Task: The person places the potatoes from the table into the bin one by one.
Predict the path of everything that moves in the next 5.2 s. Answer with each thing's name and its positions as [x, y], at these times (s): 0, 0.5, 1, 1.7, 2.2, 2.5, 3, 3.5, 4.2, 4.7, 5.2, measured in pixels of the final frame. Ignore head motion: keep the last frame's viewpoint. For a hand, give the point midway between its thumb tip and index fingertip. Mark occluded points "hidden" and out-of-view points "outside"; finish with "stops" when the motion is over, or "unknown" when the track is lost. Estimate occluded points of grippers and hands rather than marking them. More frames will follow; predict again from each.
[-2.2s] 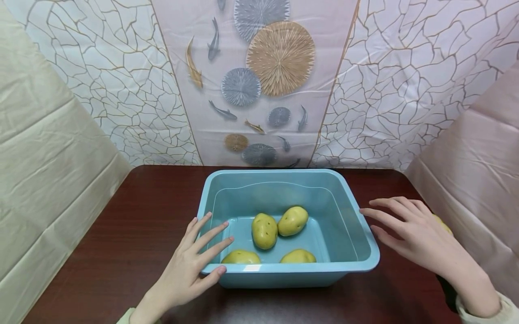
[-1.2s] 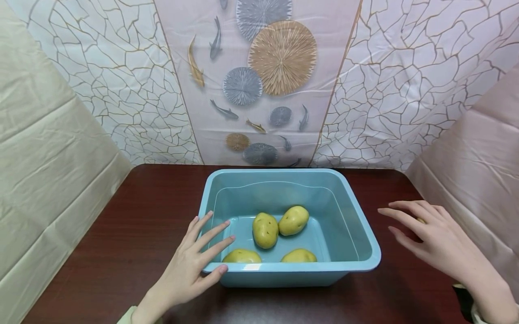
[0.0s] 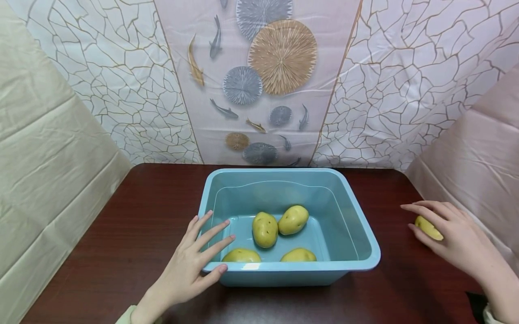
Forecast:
right hand: [410, 216] [416, 213] [422, 212] [427, 212] [429, 212] [429, 213] [429, 214] [430, 218] [430, 223] [425, 222] [423, 223]

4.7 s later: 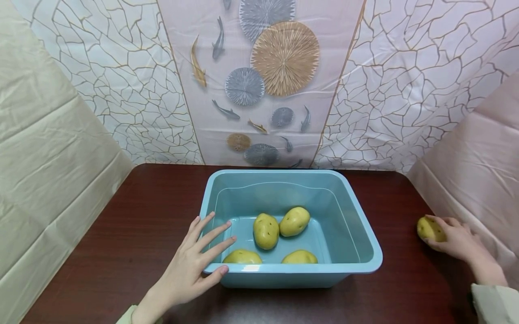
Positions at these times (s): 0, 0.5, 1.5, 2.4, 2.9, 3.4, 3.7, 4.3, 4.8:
yellow potato: [434, 233] [432, 231] [432, 232] [434, 232] [432, 234] [427, 233] [425, 232] [420, 230] [418, 228]
right hand: [427, 225] [424, 225] [427, 227] [428, 229] [427, 229] [422, 229] [419, 228] [415, 226] [412, 225]

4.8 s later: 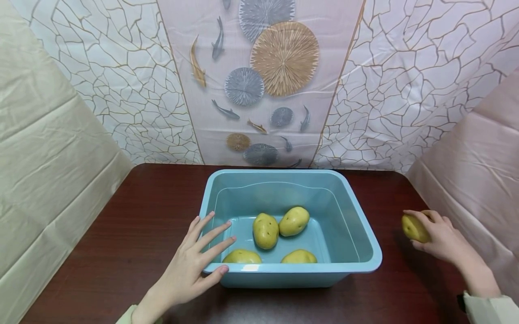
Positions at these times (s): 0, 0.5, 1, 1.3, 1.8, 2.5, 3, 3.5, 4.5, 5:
yellow potato: [417, 228] [412, 225] [407, 223] [405, 221] [401, 221] [396, 220] [391, 220] [386, 219] [374, 217] [366, 210]
right hand: [411, 225] [406, 223] [401, 223] [399, 222] [395, 223] [390, 223] [386, 223] [374, 225] [366, 225] [362, 219]

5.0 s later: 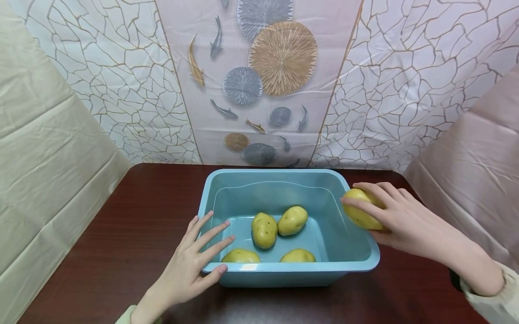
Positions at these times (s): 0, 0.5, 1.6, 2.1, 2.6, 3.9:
yellow potato: [364, 209] [354, 201] [337, 198] [330, 200] [324, 203] [315, 221]
right hand: [360, 218] [351, 208] [334, 206] [327, 208] [322, 210] [322, 216]

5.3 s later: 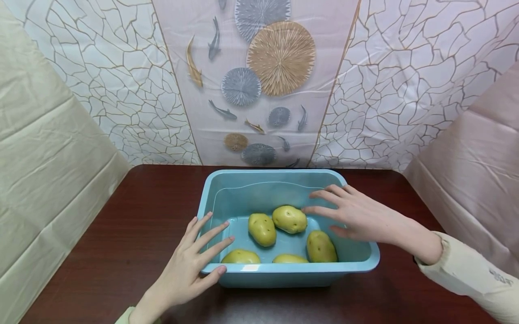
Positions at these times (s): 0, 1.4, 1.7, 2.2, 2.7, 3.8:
left hand: [237, 250] [236, 251] [235, 252] [229, 252] [218, 245] unknown
right hand: [321, 218] [331, 223] [336, 224] [344, 224] [356, 222] unknown

